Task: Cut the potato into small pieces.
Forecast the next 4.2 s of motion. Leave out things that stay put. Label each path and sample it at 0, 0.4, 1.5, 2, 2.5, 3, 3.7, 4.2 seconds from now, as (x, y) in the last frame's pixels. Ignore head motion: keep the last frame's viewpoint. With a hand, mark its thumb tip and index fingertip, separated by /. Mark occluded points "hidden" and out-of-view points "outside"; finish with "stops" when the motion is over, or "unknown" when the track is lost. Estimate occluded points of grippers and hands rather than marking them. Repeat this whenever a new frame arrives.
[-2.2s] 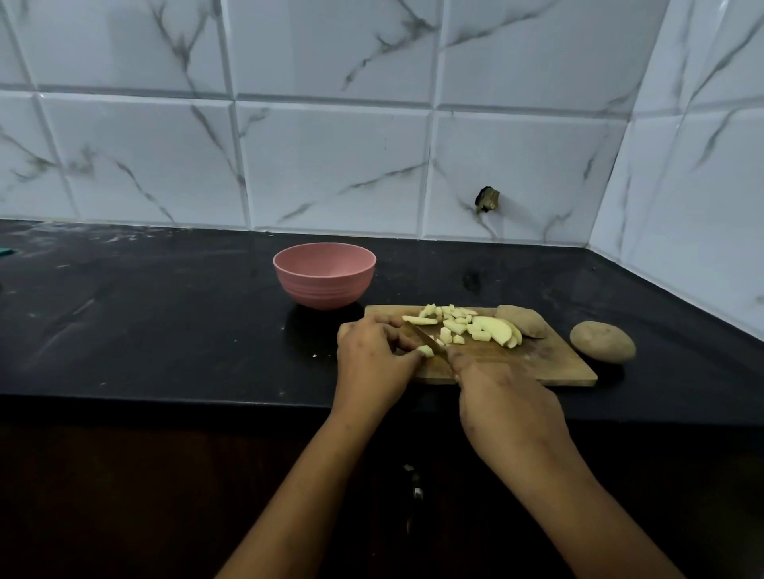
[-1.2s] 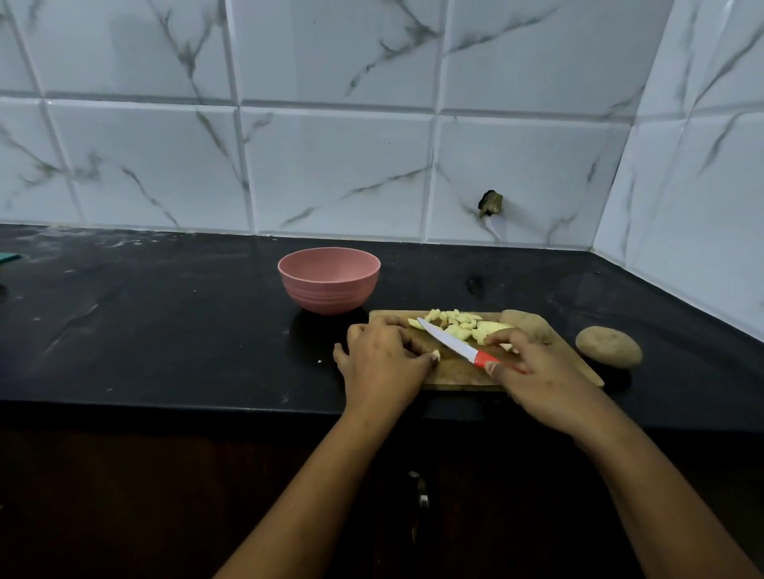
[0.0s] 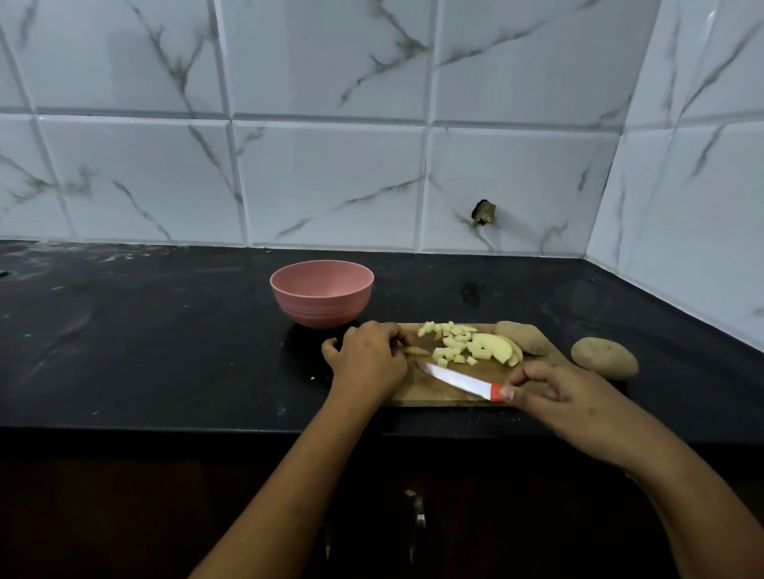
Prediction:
red-handled knife: (475, 386) (480, 363) (447, 370) (429, 364) (432, 373) (420, 362) (477, 341) (482, 345)
left hand: (391, 343)/(413, 335) (406, 347)/(416, 346) (423, 349)/(415, 353) (414, 351)/(412, 356) (407, 357)/(405, 367) (405, 356)/(402, 369) (428, 340)/(426, 341) (434, 320)/(472, 309)
right hand: (495, 386)/(496, 398) (501, 369)/(497, 374) (468, 393)/(451, 358) (457, 392)/(438, 354) (452, 390)/(437, 358) (447, 391)/(431, 351) (489, 366)/(467, 338) (498, 369)/(461, 322)

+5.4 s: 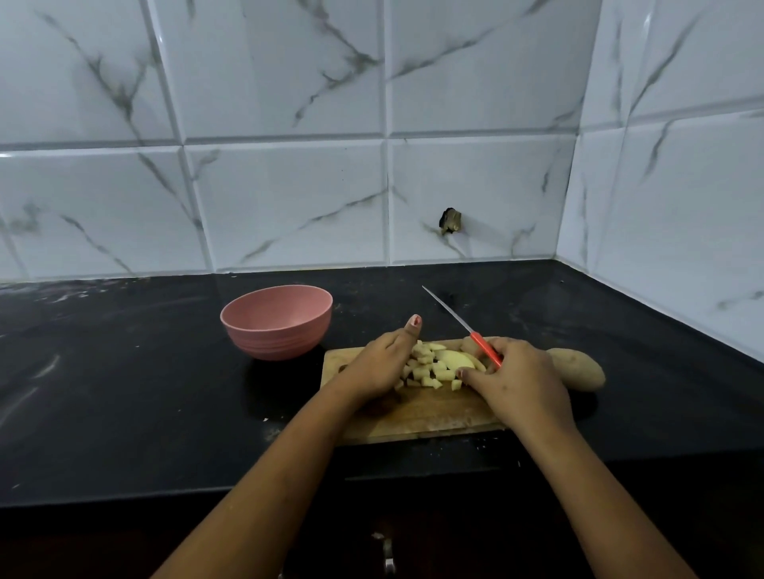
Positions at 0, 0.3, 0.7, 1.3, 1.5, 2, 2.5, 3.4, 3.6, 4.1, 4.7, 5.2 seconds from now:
red-handled knife: (470, 331) (467, 331) (479, 326) (431, 335) (430, 333) (384, 362) (435, 373) (442, 389) (434, 392) (397, 392) (403, 415) (464, 414)
potato slice: (456, 359) (458, 363) (464, 362) (431, 371) (426, 368) (390, 389) (393, 388) (389, 389) (392, 390) (387, 392) (388, 387) (394, 386)
pile of diced potato: (429, 367) (427, 366) (415, 359) stops
left hand: (422, 312)/(423, 327) (414, 318)/(425, 321) (392, 352)/(399, 338) (384, 361)/(383, 346) (384, 360)/(385, 346) (378, 379)/(383, 368) (412, 387)/(383, 368) (402, 396)/(372, 358) (403, 393)/(384, 370) (394, 390)/(380, 370) (384, 387)/(375, 367) (378, 385)/(382, 352)
right hand: (456, 363)/(471, 344) (467, 367)/(472, 352) (478, 363)/(482, 361) (451, 351)/(443, 337) (446, 351)/(442, 332) (386, 395)/(391, 363) (444, 382)/(442, 382) (453, 391)/(446, 399) (443, 393)/(438, 397) (425, 409)/(397, 365) (449, 470)/(413, 393) (484, 426)/(461, 398)

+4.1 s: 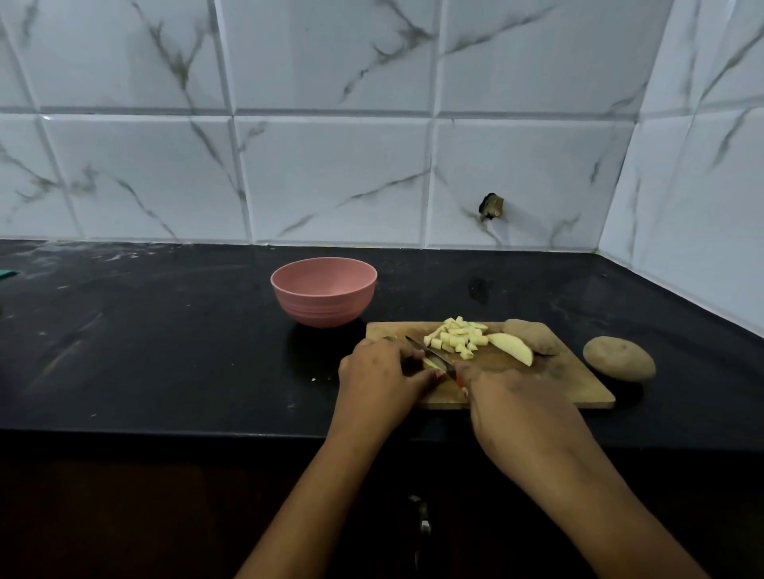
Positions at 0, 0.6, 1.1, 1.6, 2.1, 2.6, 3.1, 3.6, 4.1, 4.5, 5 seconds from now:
red-handled knife: (444, 364) (451, 386) (513, 389) (496, 384) (486, 385) (490, 376) (473, 387) (469, 381) (455, 396) (476, 398) (477, 398)
potato slice: (431, 364) (433, 360) (439, 359) (456, 370) (462, 375) (458, 375) (449, 378) (439, 376) (431, 380) (430, 374) (438, 372)
left hand: (440, 363)/(424, 343) (429, 359)/(419, 340) (424, 357)/(427, 327) (445, 360)/(442, 353) (454, 375)/(438, 375) (449, 378)/(439, 379) (442, 379)/(441, 378) (441, 375)/(429, 375) (425, 375)/(421, 368) (427, 367)/(416, 368) (440, 368)/(438, 358)
right hand: (472, 382)/(444, 339) (496, 440)/(462, 365) (536, 401)/(510, 374) (514, 396)/(494, 372) (520, 425)/(501, 350) (523, 391)/(496, 335) (505, 408)/(480, 343) (501, 403)/(475, 340) (494, 429)/(463, 361) (517, 428)/(489, 354) (510, 411)/(484, 353)

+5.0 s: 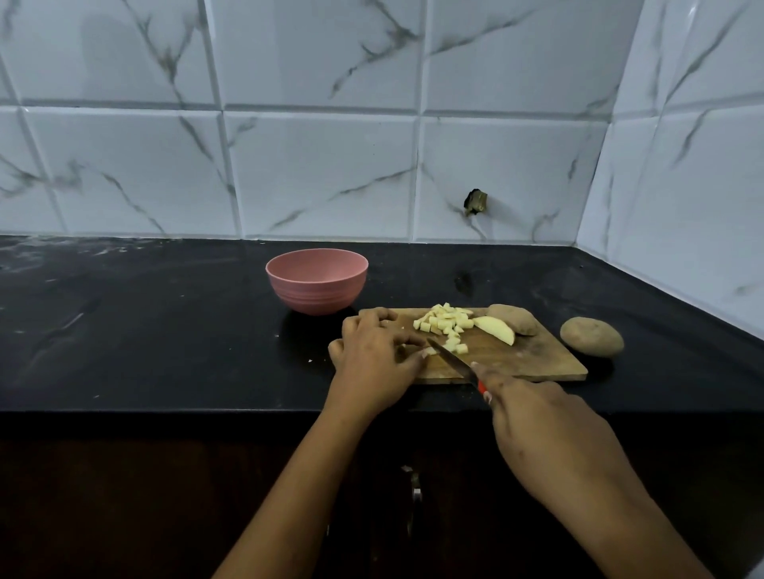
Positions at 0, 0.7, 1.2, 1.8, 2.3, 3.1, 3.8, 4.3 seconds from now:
red-handled knife: (464, 370) (456, 382) (453, 351) (440, 347) (434, 339) (426, 345) (419, 343) (430, 344)
left hand: (429, 347)/(427, 338) (390, 330)/(397, 313) (421, 332)/(408, 327) (403, 338)/(408, 330) (405, 337)/(403, 333) (405, 334)/(405, 331) (404, 333)/(404, 332) (409, 330)/(409, 329)
right hand: (494, 380)/(470, 330) (481, 382)/(456, 338) (471, 358)/(452, 327) (457, 354)/(440, 319) (459, 360)/(438, 311) (452, 358)/(430, 313) (450, 367)/(424, 313) (458, 368)/(433, 312)

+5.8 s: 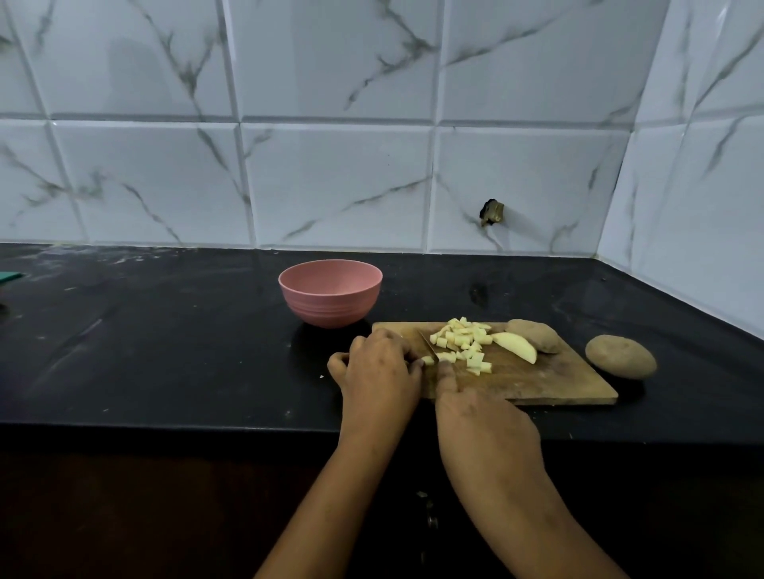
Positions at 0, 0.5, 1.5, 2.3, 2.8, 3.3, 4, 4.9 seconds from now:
red-handled knife: (434, 357) (424, 360) (541, 335) (521, 315) (517, 306) (489, 315) (500, 298) (506, 287)
potato slice: (516, 346) (516, 346) (516, 346) (511, 342) (504, 336) (433, 324) (445, 344) (429, 349)
left hand: (418, 347)/(414, 349) (415, 346)/(413, 353) (455, 349)/(449, 351) (460, 338)/(456, 335) (463, 341)/(467, 316) (415, 333)/(431, 312) (420, 347)/(426, 305) (413, 349)/(419, 314)
right hand: (460, 399)/(445, 333) (453, 402)/(434, 334) (540, 354)/(536, 327) (523, 341)/(523, 313) (505, 336)/(511, 323) (462, 352)/(483, 330) (483, 326)/(497, 336) (487, 314)/(491, 325)

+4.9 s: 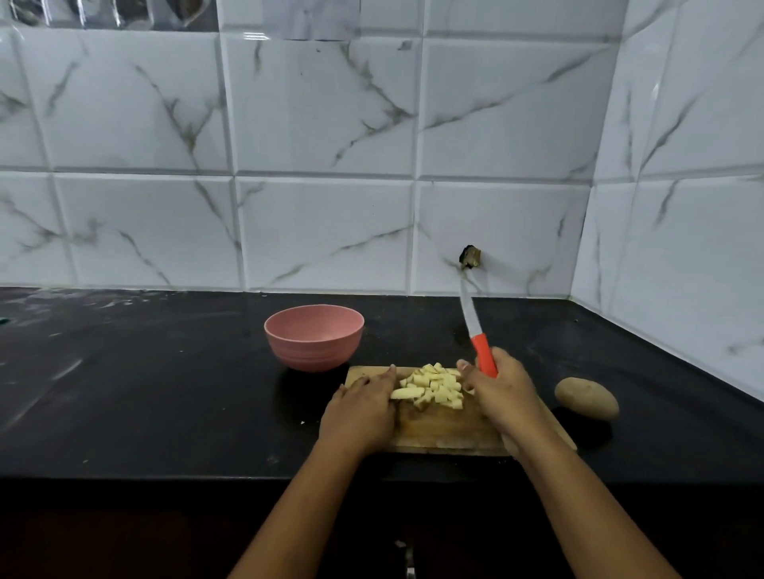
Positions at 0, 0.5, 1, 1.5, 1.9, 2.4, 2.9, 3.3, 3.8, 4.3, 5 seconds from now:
red-handled knife: (476, 333) (424, 316) (431, 325) (384, 331) (408, 323) (408, 339) (431, 341) (450, 370) (462, 420) (448, 420) (416, 415)
potato slice: (407, 393) (403, 392) (405, 395) (395, 393) (398, 395) (397, 401) (393, 406) (406, 412) (403, 404) (416, 416) (409, 416)
pile of diced potato: (436, 386) (436, 386) (435, 389) (428, 391) (422, 394) (424, 399) (435, 381) (444, 384) stops
left hand: (391, 394)/(397, 359) (395, 393)/(396, 352) (393, 395)/(402, 360) (379, 393)/(372, 353) (377, 392)/(372, 352) (374, 390)/(378, 354) (375, 393)/(386, 367) (410, 408)/(405, 394) (411, 391)/(385, 397) (400, 398)/(394, 384) (416, 410)/(401, 387)
right hand: (459, 359)/(464, 369) (429, 348)/(428, 345) (446, 353)/(443, 355) (389, 366)/(392, 356) (408, 355)/(414, 351) (411, 363)/(417, 353) (415, 383)/(436, 366) (449, 383)/(456, 386) (468, 430)/(465, 443) (452, 425)/(438, 392) (431, 422)/(410, 383)

